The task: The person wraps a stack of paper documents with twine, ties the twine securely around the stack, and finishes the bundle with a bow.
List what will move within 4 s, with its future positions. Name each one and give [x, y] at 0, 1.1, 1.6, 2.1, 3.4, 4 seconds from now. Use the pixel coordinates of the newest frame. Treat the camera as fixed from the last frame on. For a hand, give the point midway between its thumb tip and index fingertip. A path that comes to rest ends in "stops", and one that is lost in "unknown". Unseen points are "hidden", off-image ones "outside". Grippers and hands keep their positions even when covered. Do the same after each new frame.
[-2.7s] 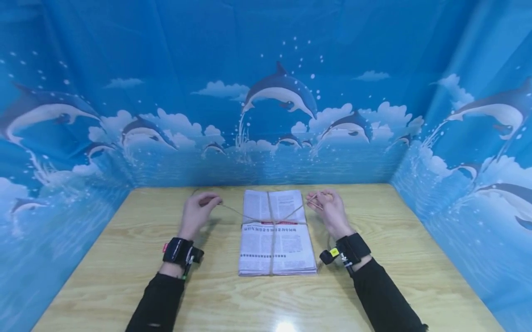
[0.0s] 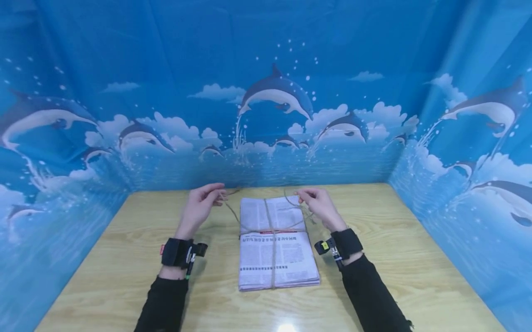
left hand: [220, 187] [263, 195] [262, 194] [261, 193] [268, 199] [263, 204]
right hand: [295, 192] [267, 202] [271, 199] [272, 191] [273, 194] [280, 184]

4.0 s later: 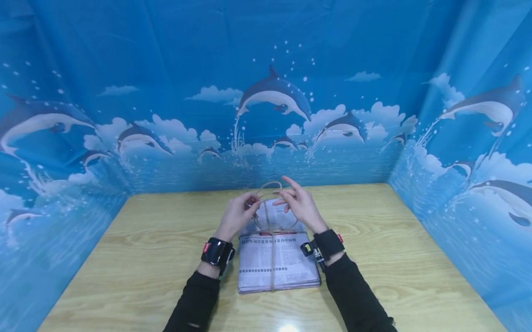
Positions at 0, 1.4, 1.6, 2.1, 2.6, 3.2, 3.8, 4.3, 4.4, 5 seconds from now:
left hand: [262, 206] [258, 181] [268, 184] [280, 184] [282, 183] [267, 211] [267, 213] [266, 205] [266, 202] [260, 202]
right hand: [279, 185] [288, 188] [280, 191] [271, 195] [273, 197] [276, 193] [282, 198] [280, 195] stops

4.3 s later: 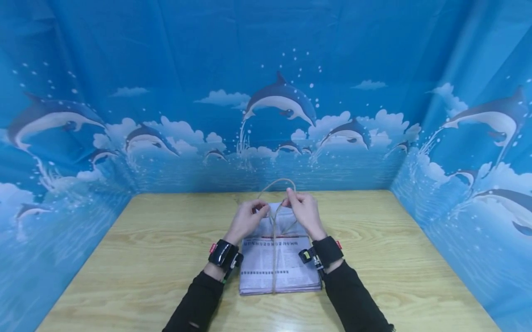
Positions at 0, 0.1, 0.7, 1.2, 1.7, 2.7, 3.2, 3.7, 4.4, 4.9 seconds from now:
left hand: [269, 207] [269, 204] [264, 204] [238, 204] [220, 203] [211, 215] [203, 213] [197, 217] [193, 219] [197, 207]
right hand: [284, 198] [282, 197] [284, 195] [307, 192] [329, 191] [347, 208] [363, 198] [358, 209] [360, 209] [354, 203]

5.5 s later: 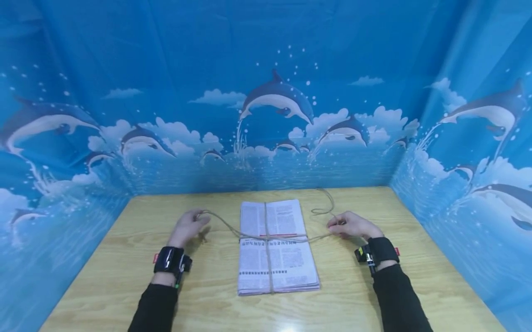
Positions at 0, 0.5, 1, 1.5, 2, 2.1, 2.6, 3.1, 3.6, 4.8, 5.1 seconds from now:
left hand: [204, 214] [234, 238] [221, 226] [243, 210] [257, 206] stops
right hand: [327, 227] [327, 204] [331, 188] [325, 187] [317, 186] [315, 187] [305, 185] [290, 164] [274, 143] [266, 198] [263, 202]

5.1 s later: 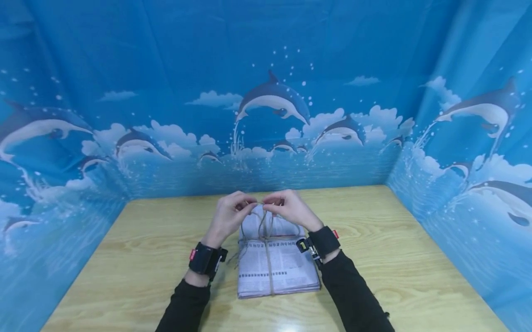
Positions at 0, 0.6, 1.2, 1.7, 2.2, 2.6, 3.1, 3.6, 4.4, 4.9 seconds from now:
left hand: [255, 204] [248, 207] [251, 212] [238, 214] [196, 216] [229, 229] [234, 210] [242, 208] [280, 240] [264, 205]

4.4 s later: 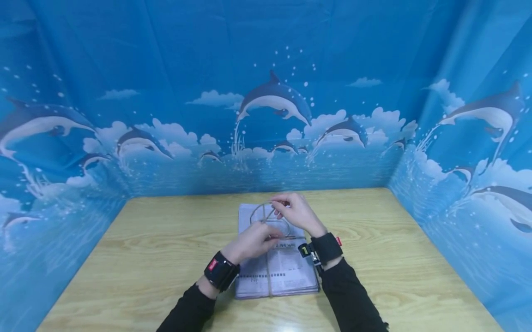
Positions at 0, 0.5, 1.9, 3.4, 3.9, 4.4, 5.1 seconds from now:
left hand: [279, 241] [264, 205] [264, 211] stops
right hand: [269, 202] [267, 204] [285, 215] [268, 253] [286, 246] [295, 245] [267, 238]

